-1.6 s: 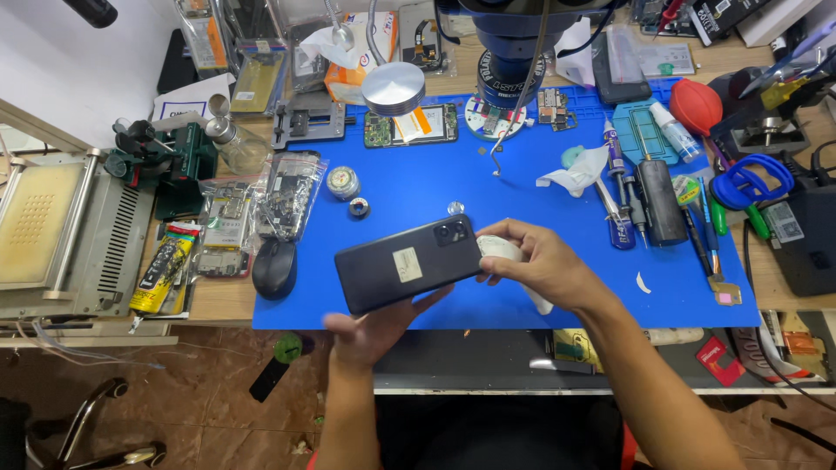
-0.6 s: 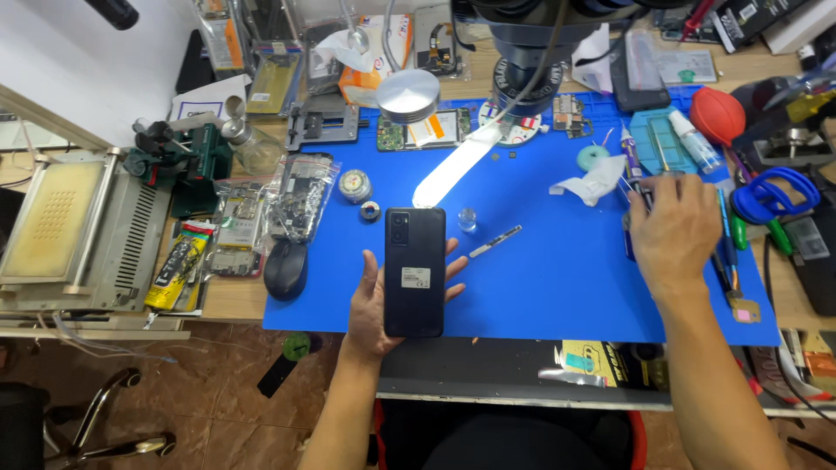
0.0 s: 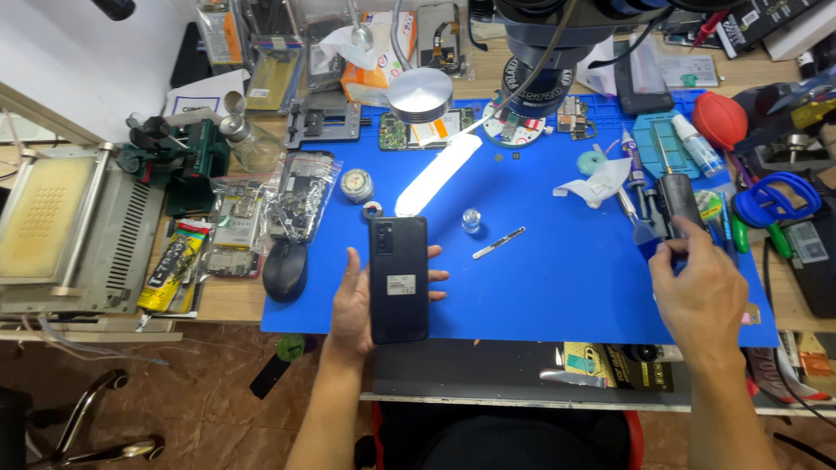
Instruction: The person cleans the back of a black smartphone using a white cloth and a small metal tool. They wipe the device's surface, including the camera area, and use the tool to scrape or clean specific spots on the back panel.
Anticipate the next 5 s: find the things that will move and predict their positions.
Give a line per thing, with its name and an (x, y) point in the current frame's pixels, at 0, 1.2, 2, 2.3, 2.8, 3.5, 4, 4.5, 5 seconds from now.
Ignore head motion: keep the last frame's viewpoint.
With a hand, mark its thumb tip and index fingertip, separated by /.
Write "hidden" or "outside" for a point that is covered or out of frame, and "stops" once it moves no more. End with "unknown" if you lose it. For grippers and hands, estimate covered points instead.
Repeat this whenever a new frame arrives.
blue pry tool with metal tip: (645, 240) (560, 220) (472, 232) (470, 233) (465, 238) (468, 232) (469, 237) stops
left hand: (351, 248)/(420, 233) (385, 252)/(428, 244) (408, 277)/(417, 231) (407, 278)/(415, 231) (407, 278)/(415, 231) (410, 284)/(421, 234) (447, 299)/(411, 228) (444, 280)/(410, 231) (446, 285)/(412, 232)
right hand: (664, 249)/(671, 221) (542, 226)/(562, 196) (450, 234)/(455, 229) (447, 235)/(451, 229) (443, 237)/(448, 232) (443, 242)/(446, 238) (445, 241)/(449, 242) (437, 244)/(449, 255) (443, 251)/(451, 260)

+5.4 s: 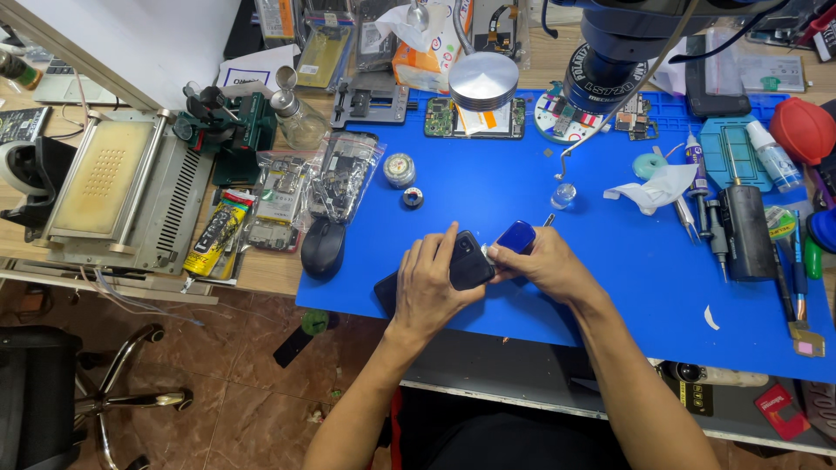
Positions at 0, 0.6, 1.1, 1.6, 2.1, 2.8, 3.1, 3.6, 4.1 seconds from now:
black smartphone: (436, 274) (434, 272) (434, 276) (441, 273) (442, 274) (444, 279) (443, 282) (443, 260) (449, 243)
flat white strip: (484, 229) (484, 229) (484, 229) (511, 270) (524, 262) (526, 254) (524, 255) (524, 270) (526, 268)
blue pry tool with metal tip: (512, 240) (513, 234) (566, 229) (609, 251) stops
left hand: (485, 283)/(455, 225) (482, 277)/(456, 225) (480, 284)/(464, 228) (489, 297)/(483, 230) (495, 297)/(484, 235) (493, 303)/(488, 240) (494, 317)/(479, 236) (423, 237)/(401, 228) (427, 182)/(422, 179)
right hand: (486, 252)/(490, 258) (487, 243)/(493, 251) (535, 230)/(567, 203) (507, 271)/(510, 267) (503, 252)/(503, 258) (502, 245)/(504, 246) (500, 256)/(503, 252) (511, 253)/(509, 256) (503, 259)/(506, 261)

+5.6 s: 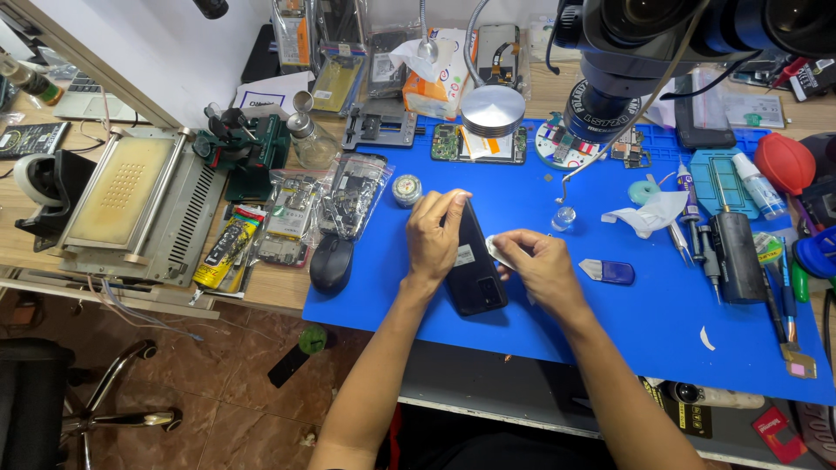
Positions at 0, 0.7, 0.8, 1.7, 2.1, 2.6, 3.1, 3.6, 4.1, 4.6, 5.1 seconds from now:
black smartphone: (468, 257) (475, 265) (475, 266) (470, 268) (474, 277) stops
flat white strip: (504, 256) (520, 247) (516, 244) (494, 232) (510, 264) (507, 272) (510, 276) (510, 283) (510, 271) (507, 264) (539, 273)
left hand: (463, 196)/(469, 194) (486, 201)/(490, 202) (485, 201)/(490, 202) (474, 203)/(482, 207) (488, 213)/(494, 220) (490, 213)/(495, 222) (489, 218)/(495, 227) (488, 215)/(493, 226) (490, 219)/(493, 234) (488, 216)/(490, 229) (487, 215)/(492, 225)
right hand: (493, 238)/(491, 240) (499, 233)/(499, 239) (498, 228)/(498, 234) (490, 211)/(488, 220) (497, 227)/(499, 256) (502, 239)/(507, 266) (502, 222)/(502, 249) (499, 234)/(509, 262) (502, 213)/(502, 239) (503, 215)/(510, 241) (544, 230)/(529, 241)

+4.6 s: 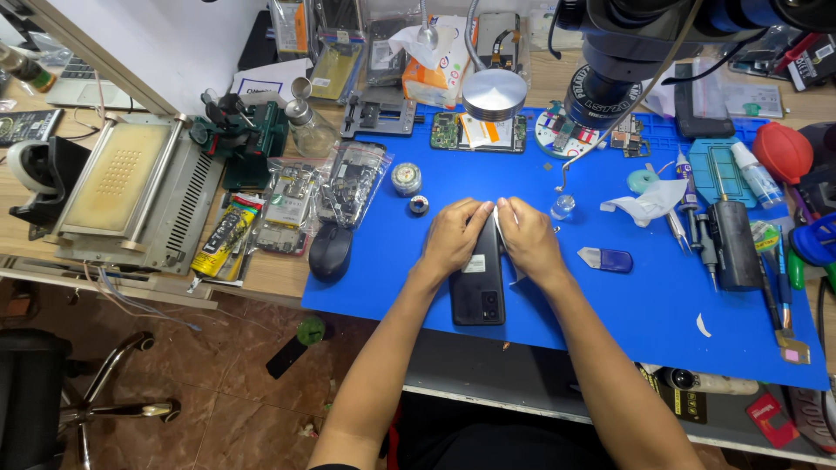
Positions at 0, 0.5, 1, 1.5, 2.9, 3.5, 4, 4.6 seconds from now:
flat white strip: (507, 253) (539, 260) (609, 242) (587, 236) (525, 275) (521, 270) (515, 261) (514, 257)
right hand: (503, 204)/(510, 230) (544, 217)/(529, 228) (633, 261)/(644, 267) (582, 242)/(595, 212) (495, 241)/(501, 247) (506, 226)/(504, 251) (509, 212)/(513, 237) (504, 209)/(508, 234)

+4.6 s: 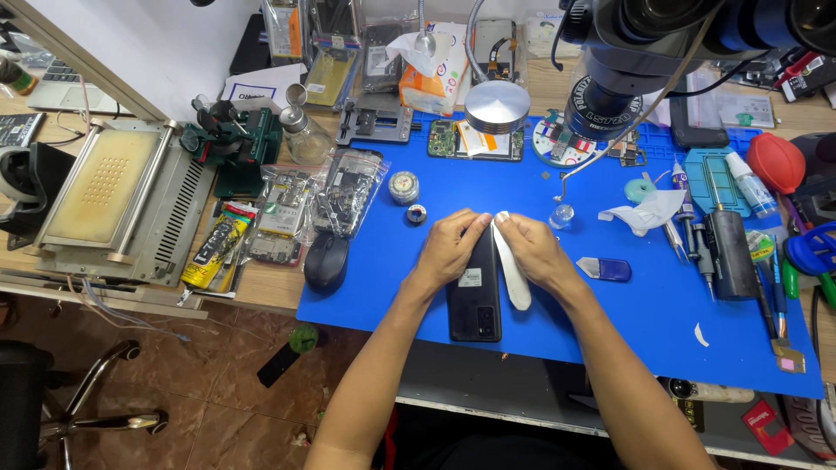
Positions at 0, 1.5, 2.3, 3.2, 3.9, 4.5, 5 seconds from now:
black smartphone: (473, 282) (477, 286) (454, 263) (483, 263) (479, 262) (482, 256) (487, 264)
flat white strip: (512, 265) (512, 265) (492, 273) (508, 288) (501, 287) (513, 277) (519, 275)
thin flat metal blade: (564, 257) (564, 257) (535, 266) (630, 259) stops
left hand: (486, 215)/(491, 231) (508, 276)/(453, 222) (472, 295)/(454, 204) (483, 293)/(495, 214) (480, 290)/(489, 215) (491, 287)/(490, 207) (510, 284)/(481, 208)
right hand: (503, 216)/(506, 241) (509, 218)/(507, 247) (537, 268)/(546, 259) (682, 259)/(684, 231) (676, 254)/(670, 227) (669, 245)/(670, 232) (543, 240)/(535, 261)

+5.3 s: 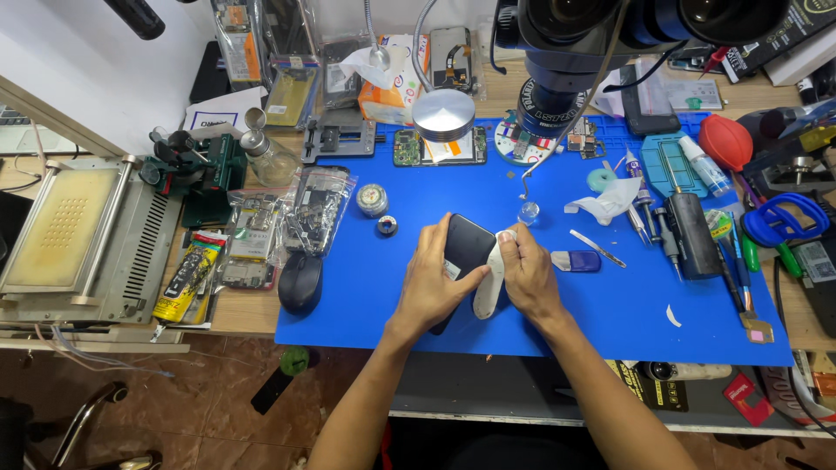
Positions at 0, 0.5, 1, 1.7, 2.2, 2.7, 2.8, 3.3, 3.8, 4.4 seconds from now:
black smartphone: (458, 268) (458, 268) (447, 265) (423, 276) (422, 275) (417, 257) (419, 259) (433, 270) (445, 278) (458, 303)
flat white strip: (491, 277) (494, 283) (496, 297) (503, 303) (493, 306) (497, 294) (481, 287) (482, 288) (493, 296) (509, 309)
left hand: (486, 270)/(448, 212) (489, 272)/(450, 215) (480, 278)/(451, 216) (478, 275)/(448, 230) (477, 270)/(448, 227) (426, 208)/(409, 183) (421, 206)/(413, 191) (424, 208)/(421, 216) (448, 224)/(447, 224) (455, 243)/(455, 242)
right hand: (507, 234)/(501, 251) (505, 239)/(500, 254) (494, 245)/(494, 265) (477, 260)/(481, 269) (472, 259)/(476, 269) (477, 247)/(476, 250) (463, 243)/(467, 250) (463, 240)/(468, 246) (472, 246)/(476, 253) (486, 254)/(486, 265)

